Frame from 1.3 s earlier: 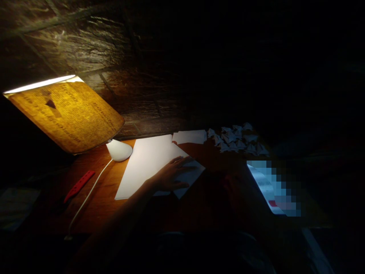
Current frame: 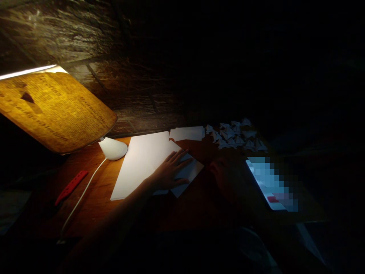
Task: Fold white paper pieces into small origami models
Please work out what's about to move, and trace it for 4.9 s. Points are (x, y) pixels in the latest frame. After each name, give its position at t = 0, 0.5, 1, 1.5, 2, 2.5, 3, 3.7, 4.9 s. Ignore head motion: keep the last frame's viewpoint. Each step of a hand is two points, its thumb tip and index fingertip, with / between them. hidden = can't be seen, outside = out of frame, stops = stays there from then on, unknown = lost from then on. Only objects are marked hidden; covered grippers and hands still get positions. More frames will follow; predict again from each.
white paper sheet: (185, 171) (185, 171) (186, 175) (186, 175) (186, 176) stops
red-handled knife: (208, 167) (210, 165) (204, 165) (201, 162) (199, 160) (200, 161) (195, 161) (209, 157) (217, 162)
right hand: (213, 169)/(210, 169) (218, 168)/(216, 170) (214, 167)/(211, 168) (208, 165)/(206, 166) (206, 161)/(205, 161) (207, 164)/(205, 164) (200, 162)/(200, 162) (214, 162)/(214, 164) (222, 167)/(219, 167)

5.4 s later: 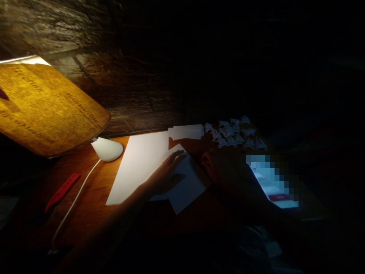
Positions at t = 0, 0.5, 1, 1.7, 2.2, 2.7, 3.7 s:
white paper sheet: (185, 180) (185, 179) (184, 179) (184, 180) (184, 179) (182, 179) (179, 175)
red-handled knife: (198, 158) (193, 156) (193, 154) (196, 155) (191, 130) (191, 137) (202, 141)
left hand: (183, 175)/(188, 154) (186, 177)/(185, 154) (186, 177)/(185, 153) (186, 177)/(185, 154) (185, 175)/(182, 153) (182, 173)/(182, 153) (172, 160)/(170, 144)
right hand: (203, 162)/(202, 161) (197, 159)/(198, 159) (195, 156)/(198, 156) (198, 157)/(202, 157) (195, 131)/(196, 132) (198, 140)/(197, 141) (207, 147)/(210, 146)

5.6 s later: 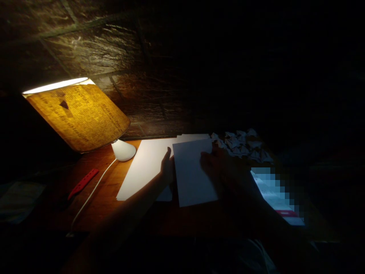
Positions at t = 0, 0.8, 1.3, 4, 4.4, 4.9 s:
white paper sheet: (196, 172) (196, 171) (199, 171) (199, 177) (201, 181) (200, 182)
left hand: (173, 146)/(187, 150) (182, 151)/(190, 153) (183, 151)/(190, 152) (195, 169)/(196, 162) (197, 173)/(194, 174) (195, 175)/(192, 178)

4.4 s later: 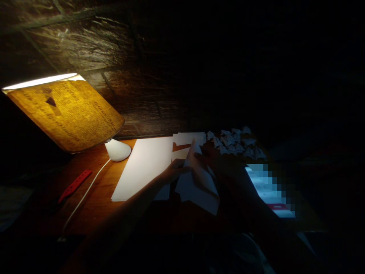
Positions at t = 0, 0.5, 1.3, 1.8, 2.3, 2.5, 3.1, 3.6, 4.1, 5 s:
white paper sheet: (197, 179) (197, 179) (197, 182) (197, 183) (199, 163) (199, 165) (197, 165) (199, 165) (195, 166) (192, 164)
left hand: (194, 170)/(191, 172) (192, 173)/(188, 176) (193, 177)/(186, 179) (192, 176)/(186, 178) (183, 156)/(179, 167) (178, 154)/(176, 159) (178, 164)/(180, 157) (185, 170)/(187, 159) (180, 169)/(185, 158) (179, 163)/(185, 155)
right hand: (192, 154)/(196, 155) (193, 155)/(197, 152) (194, 151)/(193, 148) (194, 152)/(194, 148) (198, 157)/(196, 145) (195, 161)/(191, 148) (197, 162)/(188, 151) (200, 158)/(198, 153) (192, 177)/(191, 159) (185, 186)/(186, 174)

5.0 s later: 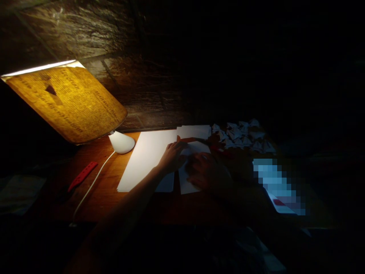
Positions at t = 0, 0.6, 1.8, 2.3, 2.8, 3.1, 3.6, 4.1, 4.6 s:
right hand: (189, 179)/(190, 167) (189, 181)/(187, 172) (189, 180)/(187, 172) (189, 180)/(187, 172) (189, 181)/(188, 171) (189, 181)/(190, 172) (189, 181)/(191, 171) (189, 181)/(191, 172) (189, 178)/(191, 174)

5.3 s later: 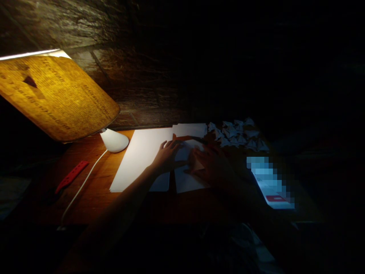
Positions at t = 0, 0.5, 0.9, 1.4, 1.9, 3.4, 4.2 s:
left hand: (185, 163)/(185, 148) (187, 162)/(185, 147) (187, 163)/(188, 146) (186, 162)/(190, 148) (187, 162)/(190, 147) (186, 162)/(193, 148) (187, 162)/(185, 140)

